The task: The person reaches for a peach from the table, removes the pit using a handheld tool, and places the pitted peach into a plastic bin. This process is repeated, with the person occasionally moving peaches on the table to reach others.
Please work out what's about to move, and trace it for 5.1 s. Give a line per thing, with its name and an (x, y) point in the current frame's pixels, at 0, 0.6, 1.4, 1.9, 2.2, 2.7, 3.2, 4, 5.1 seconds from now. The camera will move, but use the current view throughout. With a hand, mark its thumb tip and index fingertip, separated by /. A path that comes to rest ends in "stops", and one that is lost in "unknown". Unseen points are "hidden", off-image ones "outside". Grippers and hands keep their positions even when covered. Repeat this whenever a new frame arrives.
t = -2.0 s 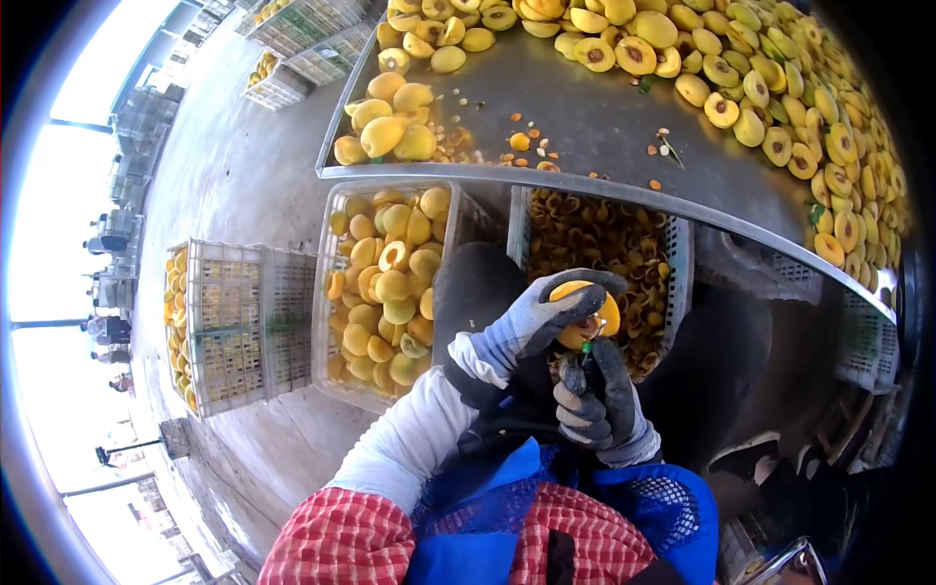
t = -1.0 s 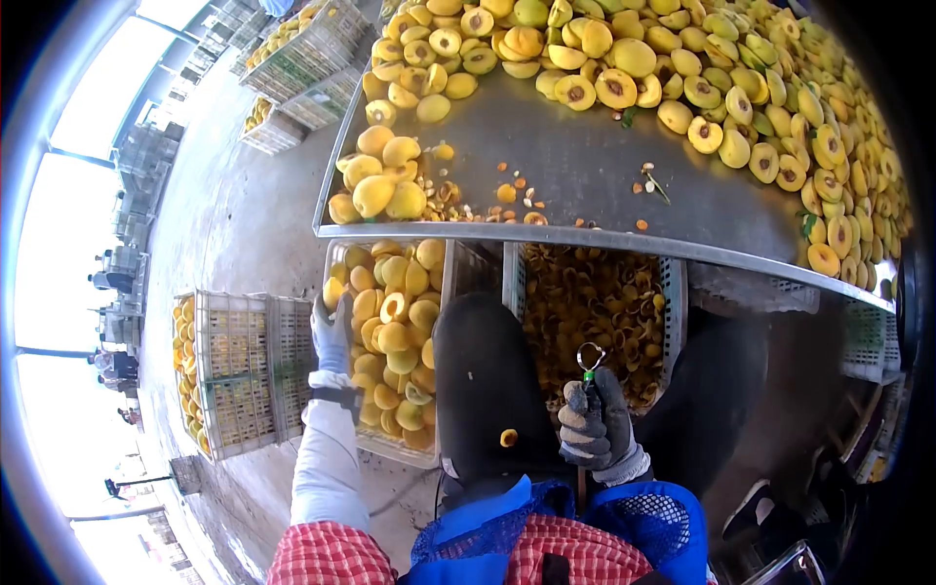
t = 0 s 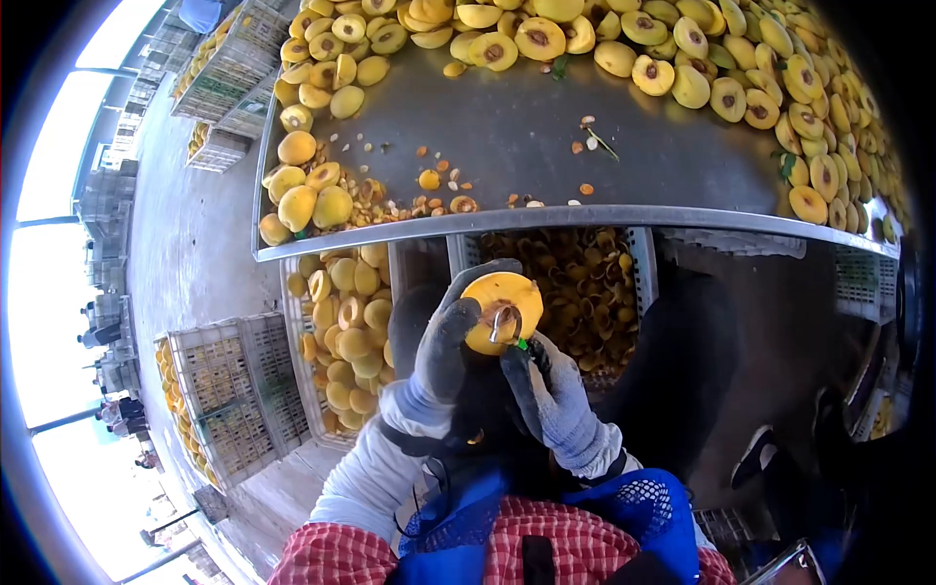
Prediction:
pitting tool with metal loop and green collar: (516, 339) (531, 390) (560, 374) (559, 360) (560, 351) (577, 308) (619, 285) (640, 322) (531, 400)
yellow peach half: (502, 312) (504, 374) (481, 373) (389, 355) hidden hidden hidden hidden hidden
yellow peach half: hidden hidden hidden hidden hidden hidden hidden (541, 215) (521, 379)
large yellow peach half: hidden hidden hidden (555, 0) (555, 0) (555, 0) (551, 42) (632, 175) (632, 175)
orange peach half with pit: hidden hidden hidden hidden hidden (542, 27) (528, 75) (571, 165) (571, 165)
left hand: (464, 296)/(500, 266) (493, 368)/(501, 337) (425, 359)/(484, 334) (343, 352)/(372, 335) (288, 313)/(282, 308) outside outside (533, 179)/(551, 169) (513, 362)/(518, 338)
right hand: (514, 356)/(505, 350) (523, 406)/(513, 387) (541, 396)/(530, 385) (538, 380)/(531, 376) (542, 366)/(535, 365) (564, 324)/(554, 325) (606, 297)/(597, 297) (624, 337)/(601, 334) (524, 421)/(522, 394)

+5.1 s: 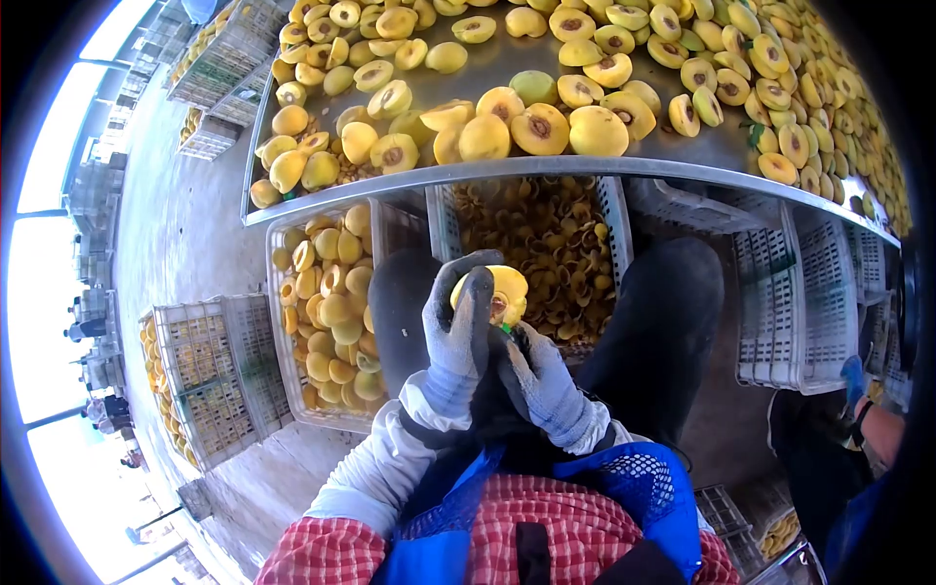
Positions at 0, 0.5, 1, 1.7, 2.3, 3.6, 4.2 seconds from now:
pitting tool with metal loop and green collar: (506, 328) (548, 331) (543, 304) (514, 301) (531, 268) (471, 351) (513, 352)
yellow peach half: (494, 297) (499, 302) (312, 370) hidden hidden hidden hidden
yellow peach half: (484, 139) (484, 139) (484, 139) (445, 144) (510, 251) (482, 318) (289, 285)
left hand: (485, 276)/(491, 260) (465, 274)/(503, 274) (298, 371)/(297, 365) (449, 155)/(422, 138) (509, 224)/(514, 216) (465, 295)/(483, 295) (315, 292)/(298, 283)
right hand: (499, 347)/(497, 325) (560, 321)/(539, 378) (551, 303)/(520, 333) (527, 299)/(499, 333) (527, 281)/(523, 274) (491, 340)/(475, 385) (525, 324)/(493, 378)

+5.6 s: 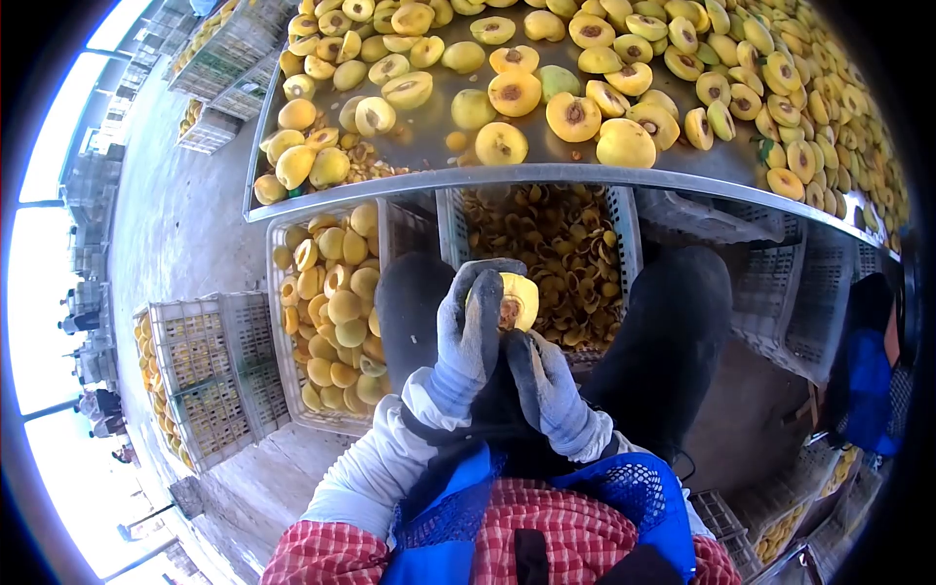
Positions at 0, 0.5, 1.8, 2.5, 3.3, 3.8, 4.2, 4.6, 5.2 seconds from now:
pitting tool with metal loop and green collar: (512, 329) (544, 335) (527, 301) (511, 365) (543, 307) (541, 285) (585, 262) (553, 294) (543, 338)
yellow peach half: (510, 303) (375, 318) hidden hidden hidden hidden hidden hidden hidden
yellow peach half: (374, 117) (374, 117) (509, 266) (513, 328) (310, 360) hidden hidden hidden hidden
yellow-green peach half: (472, 110) (472, 110) (472, 110) (472, 110) (472, 110) (472, 110) (468, 97) (532, 269) (514, 310)
left hand: (491, 274)/(513, 268) (364, 311)/(368, 296) (501, 245)/(507, 234) (486, 297)/(511, 296) (323, 363)/(302, 353) (463, 126)/(438, 92) (492, 109)/(478, 100) (515, 242)/(544, 218) (519, 301)/(525, 275)
right hand: (509, 348)/(499, 344) (562, 324)/(543, 375) (520, 316)/(518, 303) (542, 345)/(526, 409) (516, 329)/(519, 328) (539, 288)/(521, 313) (582, 271)/(557, 292) (552, 314)/(546, 292) (532, 353)/(514, 340)

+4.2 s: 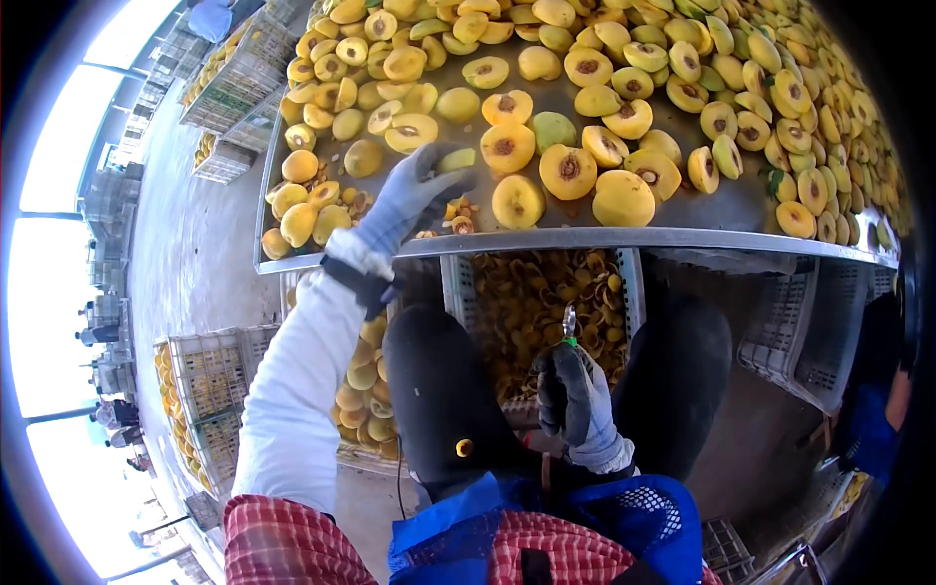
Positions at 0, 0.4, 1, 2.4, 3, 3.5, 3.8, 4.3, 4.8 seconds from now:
pitting tool with metal loop and green collar: (570, 338) (533, 377) (524, 415) (466, 376) hidden hidden hidden (492, 397) (497, 407)
clear plastic bin of peach halves: (355, 380) (355, 380) (355, 380) (355, 380) (355, 380) (355, 380) (355, 380) (360, 355) (356, 355)
yellow-green peach half: (456, 161) (511, 355) (496, 389) hidden hidden hidden hidden hidden hidden
left hand: (475, 182)/(466, 165) (484, 348)/(521, 308) (493, 393)/(504, 362) (363, 356)/(338, 331) (307, 309)/(287, 300) (364, 365)/(343, 342) (310, 408)/(291, 408) (336, 443)/(345, 443) (325, 440)/(334, 445)
right hand: (566, 348)/(542, 366) (530, 398)/(527, 374) (512, 429)/(498, 414) (469, 378)/(471, 406) (489, 368)/(470, 377) (486, 369)/(464, 372) (489, 372)/(486, 394) (491, 401)/(495, 420) (490, 417)/(501, 424)

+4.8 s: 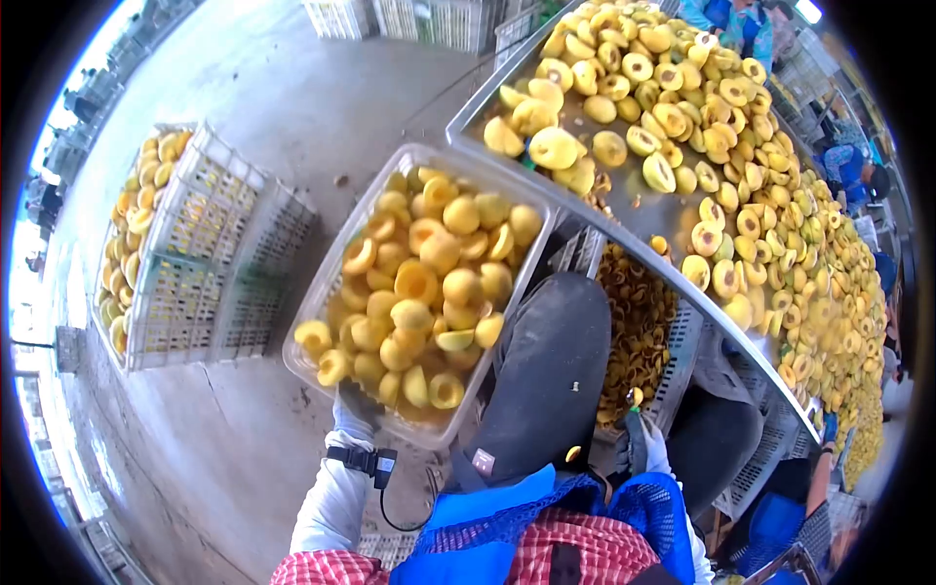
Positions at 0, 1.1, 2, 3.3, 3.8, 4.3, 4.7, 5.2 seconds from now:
pitting tool with metal loop and green collar: (635, 408) (632, 406) (622, 405) (617, 395) stops
brown peach pit with yellow flesh: (635, 396) (632, 393) (619, 391) (617, 381) stops
left hand: (344, 370)/(355, 382) (487, 326)/(478, 315) (347, 386)/(335, 374) (396, 369)/(372, 344) (443, 397)/(430, 397) (448, 335)/(437, 301) (378, 339)/(346, 322) (370, 296)/(347, 282)
right hand: (629, 414)/(625, 424) (629, 414)/(626, 416) (618, 415)/(619, 405) (615, 403)/(617, 395) stops

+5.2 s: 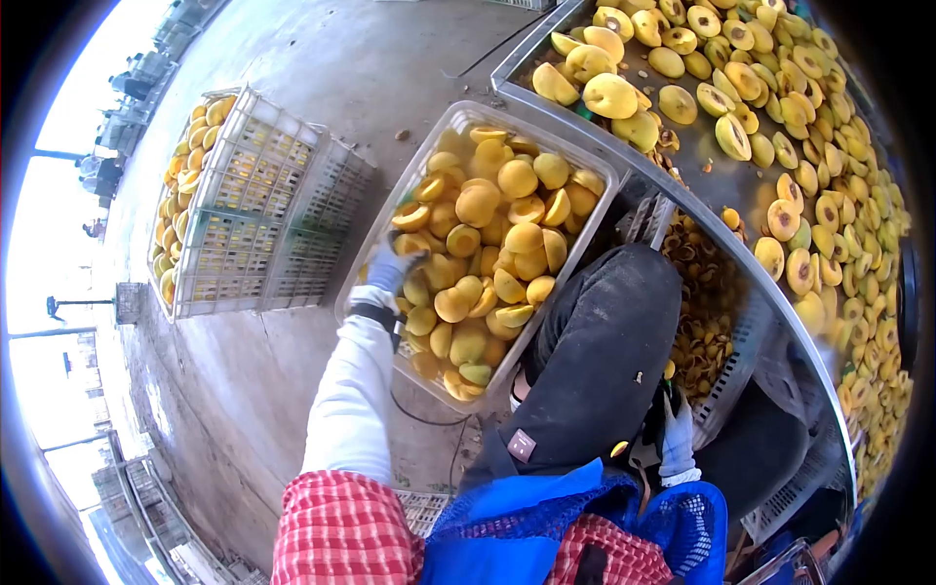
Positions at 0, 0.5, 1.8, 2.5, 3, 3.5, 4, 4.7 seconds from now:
pitting tool with metal loop and green collar: (668, 383) (668, 386) (668, 383) (703, 386) (794, 389) (834, 428) (715, 376) (695, 379)
yellow peach half: hidden (397, 340) (427, 198) (400, 326) hidden hidden hidden hidden
brown peach pit with yellow flesh: (670, 370) (669, 371) (668, 369) (682, 352) (714, 306) hidden hidden hidden
left hand: (417, 249)/(395, 235) (420, 361)/(413, 351) (437, 202)/(418, 185) (447, 369)/(431, 342) (434, 310)/(405, 291) (564, 282)/(573, 242) (554, 272)/(566, 237) (378, 314)/(346, 298)
right hand: (661, 395)/(666, 384) (662, 396)/(670, 385) (662, 396)/(663, 388) (660, 377)/(662, 369) (795, 438)/(730, 391) (837, 450)/(790, 418) (713, 387)/(692, 389) (692, 387)/(679, 400)

